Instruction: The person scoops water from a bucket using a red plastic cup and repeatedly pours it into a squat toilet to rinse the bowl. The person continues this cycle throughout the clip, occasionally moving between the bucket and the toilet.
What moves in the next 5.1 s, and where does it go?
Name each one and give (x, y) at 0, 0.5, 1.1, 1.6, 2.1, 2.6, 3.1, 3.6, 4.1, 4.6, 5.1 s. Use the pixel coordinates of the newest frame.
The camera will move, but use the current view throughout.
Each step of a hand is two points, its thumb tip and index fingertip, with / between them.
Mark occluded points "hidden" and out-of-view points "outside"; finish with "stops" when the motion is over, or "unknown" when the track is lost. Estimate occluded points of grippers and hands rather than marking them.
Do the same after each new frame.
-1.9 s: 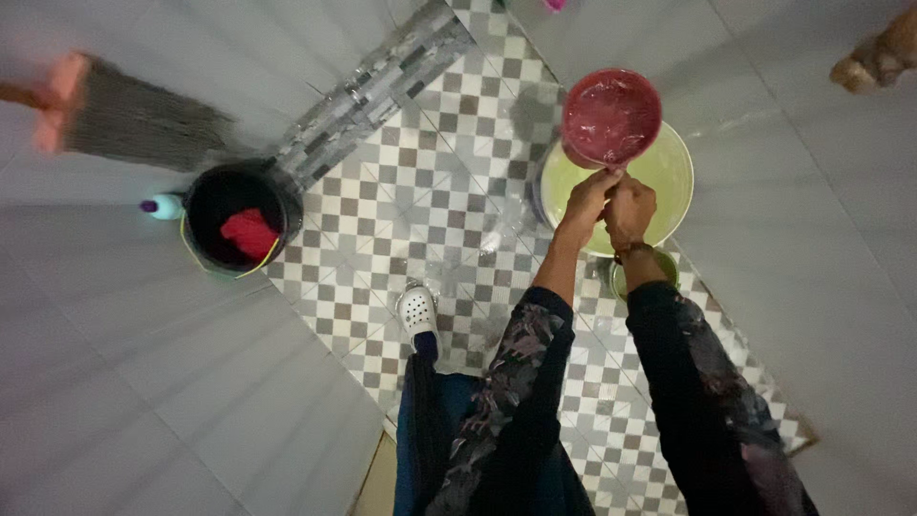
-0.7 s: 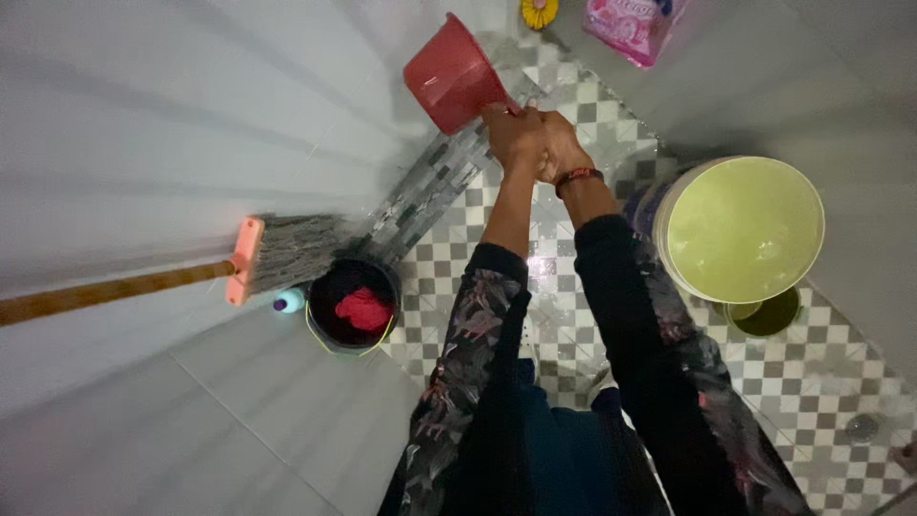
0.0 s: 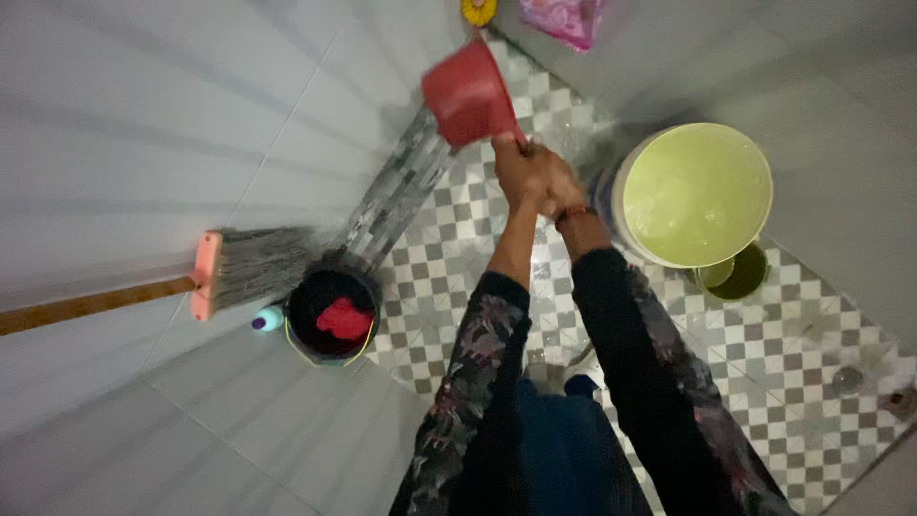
red plastic water scoop: (470, 95) (651, 138) (700, 193) (681, 212) (733, 204) (848, 247) (886, 336) (834, 341) (812, 326) (891, 367) outside
small green bucket: (732, 271) (732, 271) (732, 271) (732, 271) (732, 271) (732, 271) (732, 271) (732, 271) (737, 278) (785, 298) outside
left hand: (532, 140)/(521, 138) (611, 204)/(616, 199) (669, 244)/(672, 244) (665, 247)/(664, 247) (735, 265)/(727, 253) (798, 292)/(799, 294) (811, 339)/(805, 346) (747, 314)/(739, 311) (731, 286)/(726, 270) (761, 304)/(763, 280) outside
right hand: (530, 141)/(510, 150) (620, 213)/(626, 211) (669, 243)/(680, 229) (668, 250)/(670, 245) (716, 257)/(708, 256) (810, 302)/(789, 308) (854, 370)/(822, 374) (815, 370)/(796, 381) (791, 355)/(783, 367) (855, 393)/(845, 404) outside

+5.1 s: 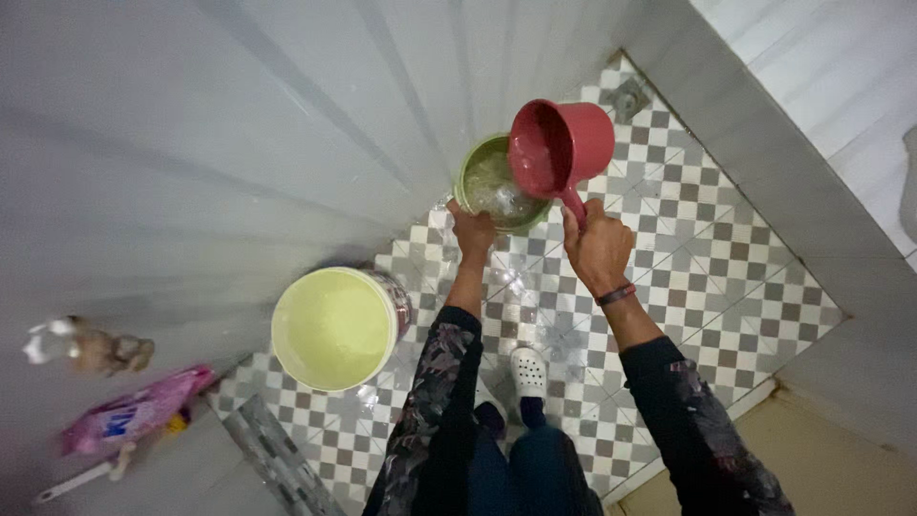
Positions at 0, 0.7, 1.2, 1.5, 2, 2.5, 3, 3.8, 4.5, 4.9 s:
red plastic water scoop: (560, 148) (687, 26) (813, 35) (866, 52) (881, 68) (810, 66) (460, 146) (340, 328) (365, 241) (624, 125)
small green bucket: (499, 183) (534, 115) outside outside (648, 68) (583, 98) (456, 210) (411, 277) (461, 224) (538, 144)
left hand: (484, 211)/(463, 198) (534, 137)/(530, 98) (583, 48)/(624, 4) (613, 51)/(667, 4) (605, 126)/(573, 89) (543, 148)/(513, 110) (456, 242)/(427, 231) (424, 340)/(400, 341) (450, 264)/(421, 255) (540, 190)/(504, 171)
right hand: (566, 209)/(584, 217) (667, 147)/(677, 145) (756, 148)/(764, 146) (783, 155)/(795, 152) (775, 155)/(787, 162) (702, 177)/(712, 187) (478, 237)/(491, 235) (376, 348)/(374, 341) (415, 286)/(429, 293) (629, 205)/(654, 210)

